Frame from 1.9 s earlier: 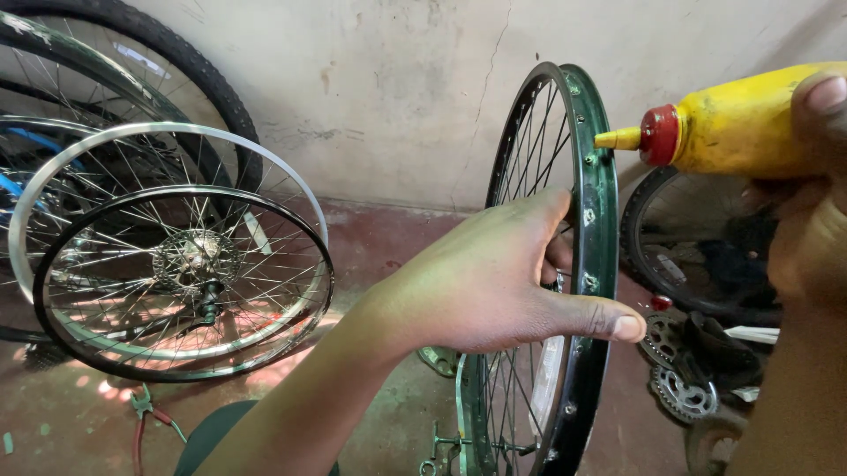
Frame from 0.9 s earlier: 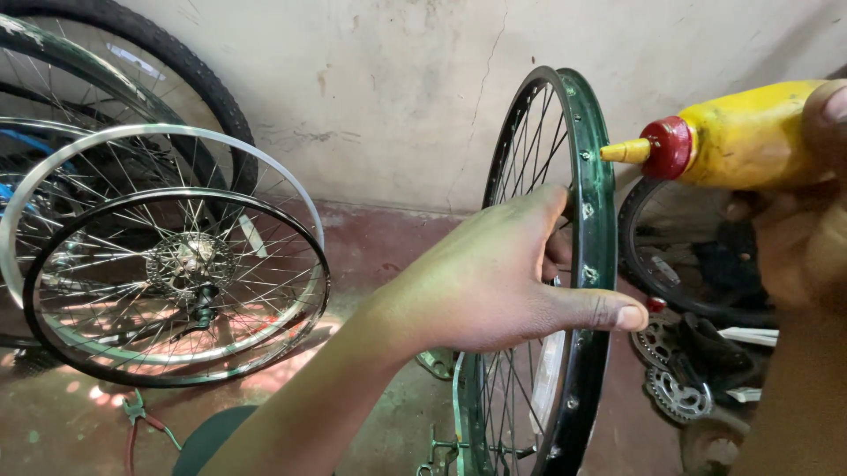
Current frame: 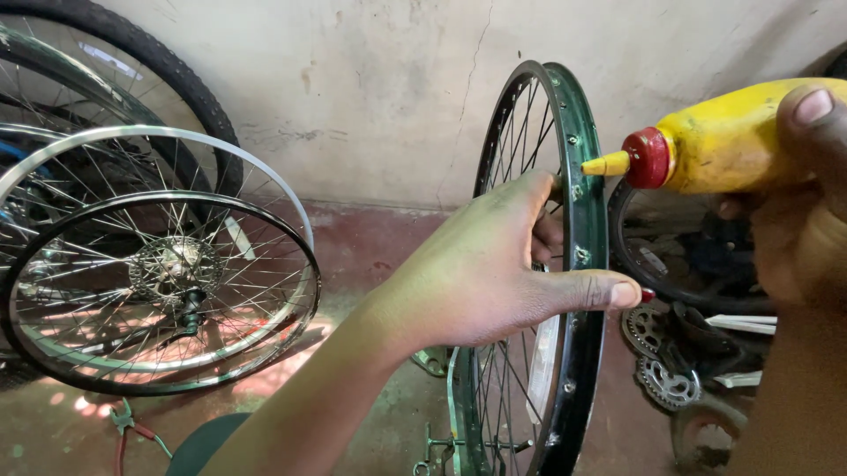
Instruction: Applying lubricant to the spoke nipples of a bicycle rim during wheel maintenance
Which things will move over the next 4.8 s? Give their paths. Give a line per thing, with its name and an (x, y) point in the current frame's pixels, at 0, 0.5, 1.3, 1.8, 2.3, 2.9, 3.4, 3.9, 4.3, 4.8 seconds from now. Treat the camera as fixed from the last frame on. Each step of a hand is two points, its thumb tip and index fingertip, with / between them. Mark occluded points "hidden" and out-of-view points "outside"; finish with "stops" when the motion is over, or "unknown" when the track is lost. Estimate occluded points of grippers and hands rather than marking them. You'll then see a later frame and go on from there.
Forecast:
yellow oil bottle with red cap: (725, 143) (723, 141) (724, 138) (724, 141) (726, 142) (701, 129) (649, 133) (661, 164) (663, 190) (659, 203)
bicycle wheel with dark green rim: (537, 280) (536, 278) (535, 277) (535, 279) (536, 285) (539, 286) (539, 285) (548, 296) (540, 305) (549, 306)
left hand: (626, 305)/(588, 220) (624, 300)/(593, 213) (622, 296)/(576, 216) (620, 296)/(579, 221) (627, 297)/(565, 224) (629, 271)/(573, 237) (635, 270)/(598, 213) (627, 143)/(601, 74) (664, 166)/(657, 111) (693, 177)/(663, 119)
right hand: (820, 111)/(774, 104) (821, 112)/(772, 102) (822, 109)/(773, 99) (817, 104)/(780, 99) (829, 106)/(787, 103) (816, 84)/(686, 98) (743, 110)/(645, 118) (799, 141)/(636, 135) (794, 171)/(634, 161) (790, 151)/(608, 163)

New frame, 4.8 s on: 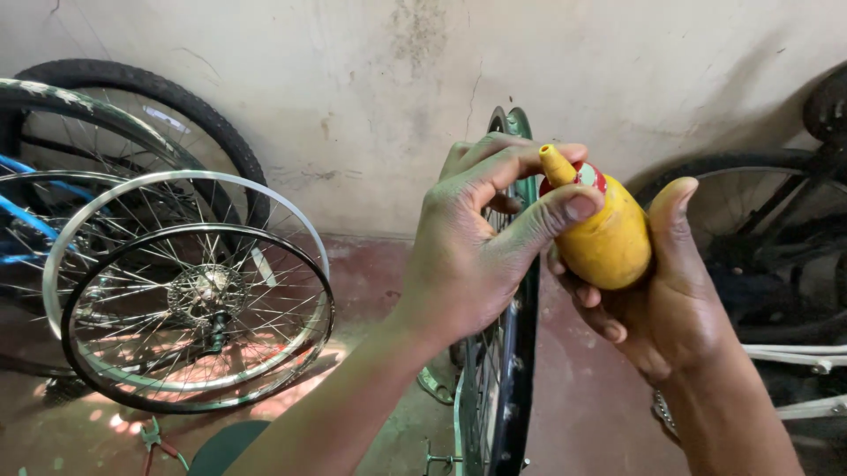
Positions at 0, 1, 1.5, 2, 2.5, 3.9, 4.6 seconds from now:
yellow oil bottle with red cap: (598, 229) (612, 200) (611, 201) (608, 199) (605, 195) (619, 173) (636, 195)
bicycle wheel with dark green rim: (503, 315) (499, 320) (505, 319) (503, 326) (502, 344) (500, 306) (542, 301)
left hand: (595, 208)/(588, 163) (551, 223)/(549, 131) (527, 231)/(565, 157) (521, 235)/(576, 135) (530, 229)/(578, 129) (497, 335)/(527, 299) (554, 421)/(572, 366)
right hand: (701, 184)/(568, 197) (736, 197)/(582, 188) (729, 197)/(576, 186) (720, 202)/(572, 191) (709, 196)/(571, 200) (711, 205)/(602, 166) (699, 171)/(613, 152)

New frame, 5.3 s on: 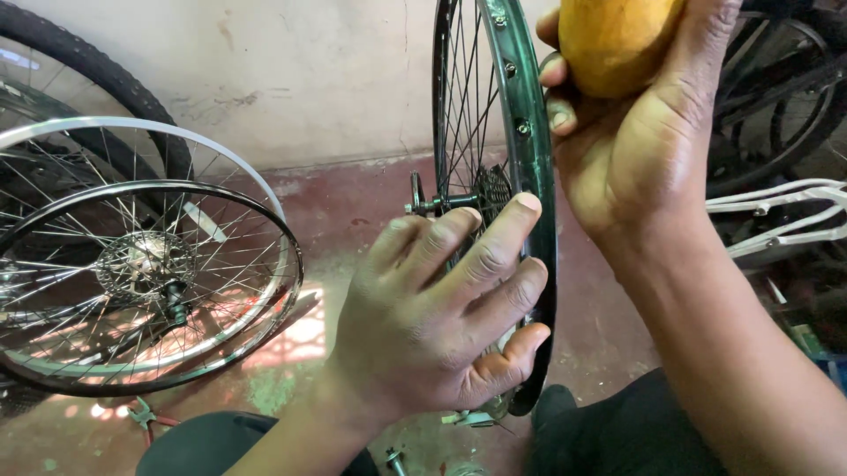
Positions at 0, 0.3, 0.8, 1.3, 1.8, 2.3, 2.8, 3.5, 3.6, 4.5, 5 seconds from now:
yellow oil bottle with red cap: (617, 37) (610, 37) (611, 31) (611, 19) outside (643, 5) outside outside outside outside outside
bicycle wheel with dark green rim: (498, 192) (496, 194) (496, 202) (484, 198) (480, 195) (481, 192) (480, 189) (470, 191) stops
left hand: (546, 319)/(532, 263) (562, 302)/(535, 235) (574, 298)/(533, 234) (565, 293)/(521, 244) (575, 292)/(500, 286) (565, 298)/(507, 200) (578, 245)/(505, 137) (544, 279)/(481, 214) (547, 242)/(470, 173) (555, 229)/(475, 156) (547, 221)/(459, 154)
right hand: outside/(566, 15) outside/(564, 11) outside/(555, 13) outside outside outside outside outside outside outside outside

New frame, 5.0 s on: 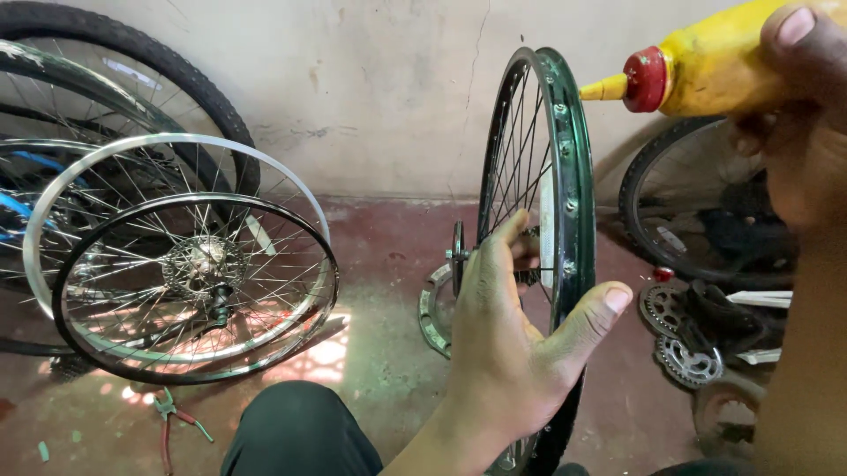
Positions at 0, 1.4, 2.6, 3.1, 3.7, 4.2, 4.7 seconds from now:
yellow oil bottle with red cap: (721, 63) (714, 75) (717, 83) (710, 84) (710, 86) (720, 85) (713, 89)
left hand: (615, 298)/(528, 219) (614, 299)/(530, 217) (597, 299)/(530, 227) (601, 296)/(529, 231) (604, 299)/(532, 232) (624, 335)/(531, 209) (623, 332)/(534, 212)
right hand: (797, 33)/(757, 32) (774, 41)/(739, 48) (784, 44)/(739, 55) (776, 45)/(742, 54) (775, 44)/(740, 53) (789, 40)/(738, 53) (782, 43)/(741, 56)

